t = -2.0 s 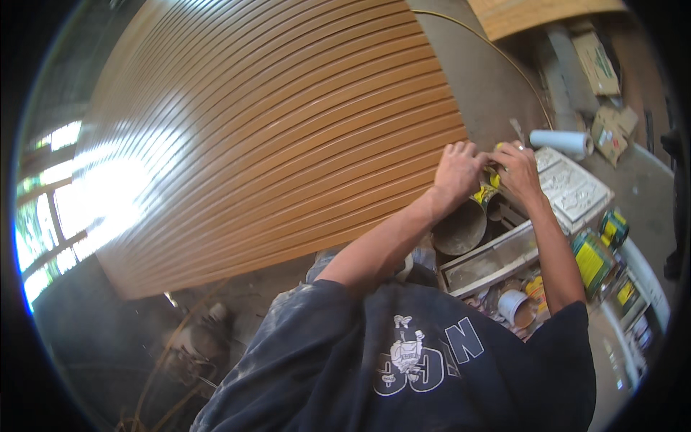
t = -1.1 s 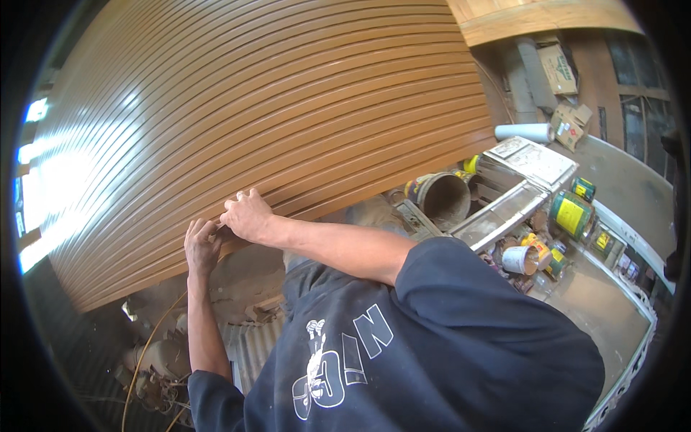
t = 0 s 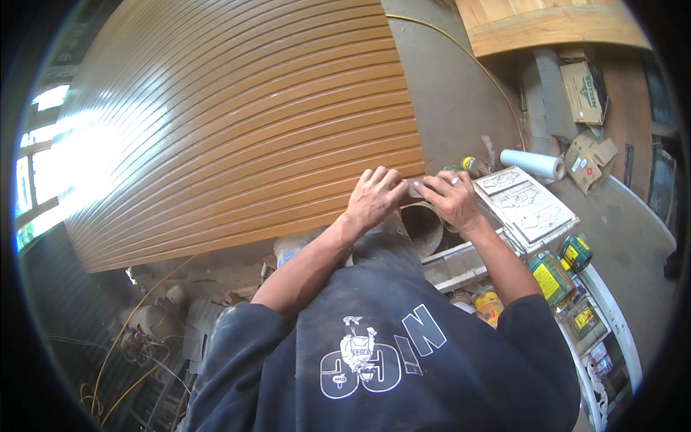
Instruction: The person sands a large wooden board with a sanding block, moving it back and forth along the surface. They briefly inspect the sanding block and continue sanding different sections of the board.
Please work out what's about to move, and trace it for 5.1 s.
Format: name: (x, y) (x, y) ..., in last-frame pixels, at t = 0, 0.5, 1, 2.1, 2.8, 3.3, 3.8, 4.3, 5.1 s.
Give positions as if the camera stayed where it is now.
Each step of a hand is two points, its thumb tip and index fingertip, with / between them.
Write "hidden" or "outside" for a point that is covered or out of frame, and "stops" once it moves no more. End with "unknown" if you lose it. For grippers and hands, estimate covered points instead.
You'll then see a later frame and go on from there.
small sanding block: (415, 189) (428, 187) (360, 221) (233, 241) (166, 244) (133, 247) (117, 253) (105, 252) (115, 246)
left hand: (401, 196)/(405, 185) (410, 196)/(413, 184) (342, 228)/(348, 215) (252, 287)/(242, 283) (326, 336)/(328, 334) (244, 362)/(247, 360) (199, 335)/(202, 334) (214, 364)/(219, 364) (236, 350)/(241, 349)
right hand: (429, 193)/(421, 185) (446, 193)/(431, 182) (375, 220)/(359, 213) (247, 239)/(232, 238) (173, 242)/(163, 242) (134, 245)/(133, 243) (119, 251)/(118, 249) (105, 250)/(106, 248) (115, 244)/(112, 243)

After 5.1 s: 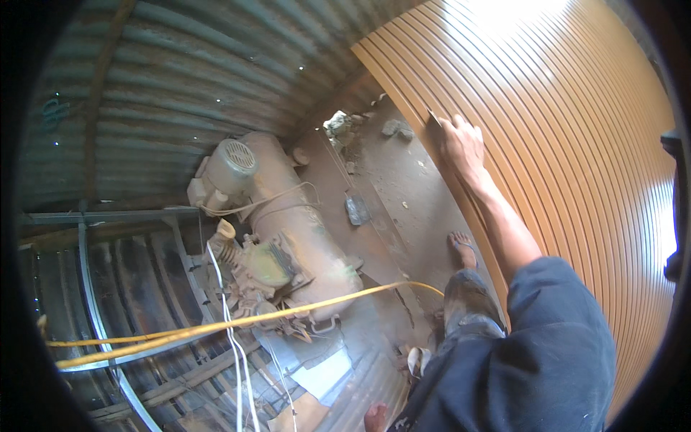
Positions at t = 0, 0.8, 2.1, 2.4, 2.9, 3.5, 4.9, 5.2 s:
small sanding block: (435, 124) (473, 193) (422, 109) (375, 46) (376, 31) (396, 83) (440, 158) (370, 61)
left hand: (384, 397)/(384, 395) (357, 393)/(357, 390) (390, 372)/(390, 371) (414, 365)/(414, 363) (399, 367)/(399, 366) (391, 375)/(390, 373) (344, 328)/(344, 325) (367, 355)/(369, 354)
right hand: (446, 132)/(440, 116) (481, 206)/(478, 187) (432, 119)/(429, 103) (384, 53)/(379, 45) (383, 43)/(386, 37) (400, 85)/(400, 76) (445, 166)/(448, 158) (380, 59)/(382, 55)

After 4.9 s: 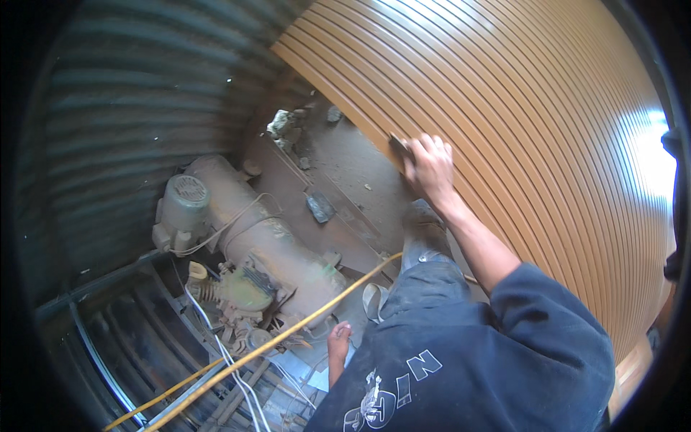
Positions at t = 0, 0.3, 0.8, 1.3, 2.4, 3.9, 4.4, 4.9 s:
small sanding block: (399, 147) (305, 61) (351, 98) (419, 175) (393, 134) (488, 262) (476, 239) (347, 101)
left hand: (349, 329)/(349, 325) (378, 349)/(381, 347) (368, 354)/(370, 353) (346, 334)/(345, 329) (340, 356)/(340, 353) (320, 322)/(317, 318) (339, 330)/(336, 325) (388, 364)/(387, 360)
right hand: (406, 154)/(408, 146) (315, 55)/(316, 51) (362, 103)/(356, 95) (426, 187)/(420, 174) (407, 148)/(399, 134) (494, 271)/(492, 259) (478, 244)/(481, 237) (362, 105)/(362, 100)

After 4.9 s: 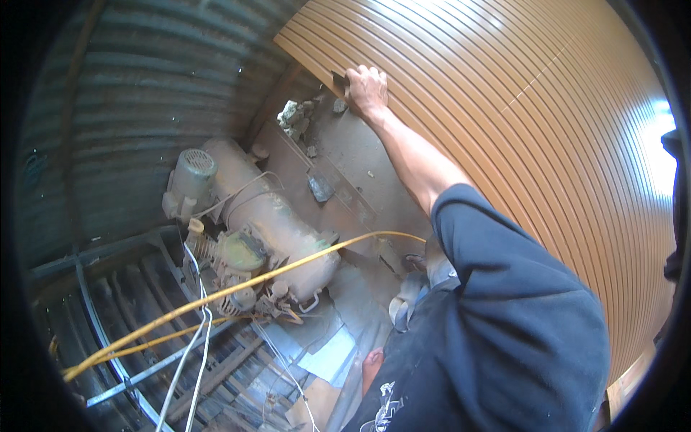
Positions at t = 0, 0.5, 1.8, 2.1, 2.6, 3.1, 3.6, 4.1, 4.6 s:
small sanding block: (340, 82) (474, 233) (424, 158) (514, 287) (505, 258) (390, 126) (516, 294) (490, 248) (380, 125)
left hand: (379, 351)/(380, 348) (352, 330)/(351, 326) (396, 346)/(395, 343) (364, 325)/(363, 323) (368, 342)/(367, 338) (385, 360)/(383, 355) (359, 334)/(357, 330) (375, 340)/(373, 334) (402, 371)/(402, 367)
right hand: (353, 86)/(354, 82) (482, 240)/(486, 237) (435, 161)/(436, 157) (519, 292)/(522, 288) (509, 263)/(511, 258) (399, 129)/(397, 120) (517, 301)/(516, 296) (495, 257)/(494, 249) (394, 135)/(387, 124)

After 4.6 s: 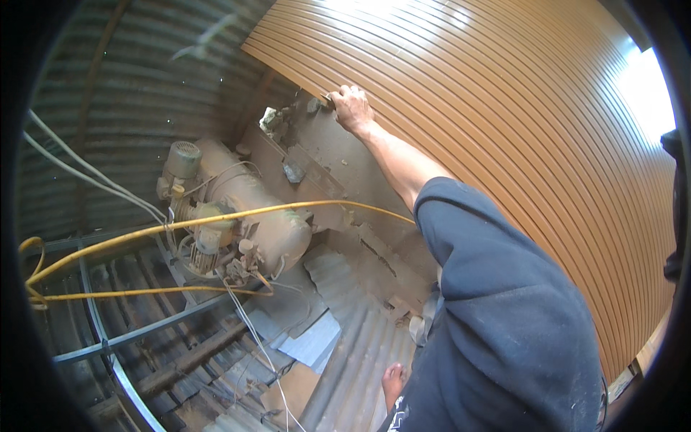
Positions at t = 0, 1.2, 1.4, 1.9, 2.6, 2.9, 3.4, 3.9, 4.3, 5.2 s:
small sanding block: (329, 102) (482, 227) (425, 180) (463, 198) (521, 262) (464, 202) (494, 241) (542, 318) (467, 219) (562, 327)
left hand: (397, 366)/(397, 362) (398, 356)/(396, 354) (415, 372)/(414, 370) (417, 355)/(415, 351) (407, 363)/(402, 358) (424, 371)/(421, 367) (423, 367)/(420, 363) (420, 346)/(417, 341) (413, 369)/(409, 364) (408, 336)/(405, 331)
right hand: (343, 108)/(336, 101) (487, 234)/(486, 227) (434, 186)/(430, 180) (468, 208)/(475, 202) (522, 267)/(531, 265) (467, 205)/(475, 202) (500, 244)/(503, 238) (543, 319)/(546, 317) (476, 225)/(474, 221) (562, 330)/(565, 327)

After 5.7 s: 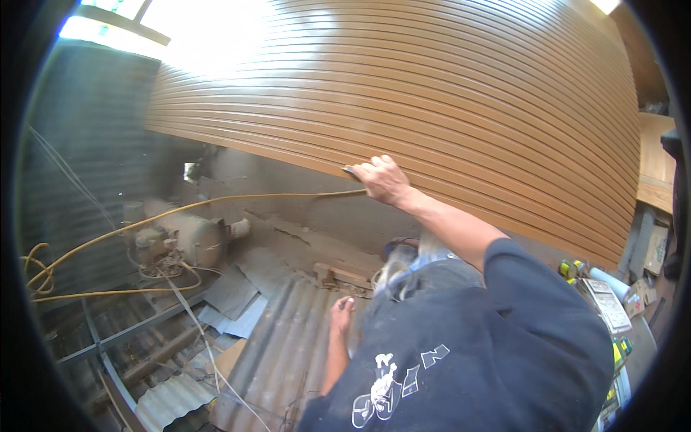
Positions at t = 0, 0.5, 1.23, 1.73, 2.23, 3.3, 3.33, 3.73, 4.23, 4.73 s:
small sanding block: (352, 173) (316, 153) (515, 216) (585, 236) (584, 240) (412, 181) (424, 182) (543, 213) (604, 238) (543, 219)
left hand: (355, 300)/(352, 297) (370, 336)/(370, 335) (332, 155)/(319, 146) (547, 229)/(562, 204) (577, 244)/(579, 238) (412, 175)/(412, 170) (421, 177)/(422, 174) (532, 213)/(535, 211) (601, 237)/(603, 232) (536, 212)/(542, 210)
right hand: (362, 177)/(357, 171) (329, 156)/(326, 153) (527, 225)/(526, 221) (592, 242)/(592, 238) (585, 242)/(586, 239) (422, 172)/(421, 170) (433, 175)/(432, 173) (550, 220)/(546, 213) (606, 242)/(606, 234) (552, 218)/(549, 215)

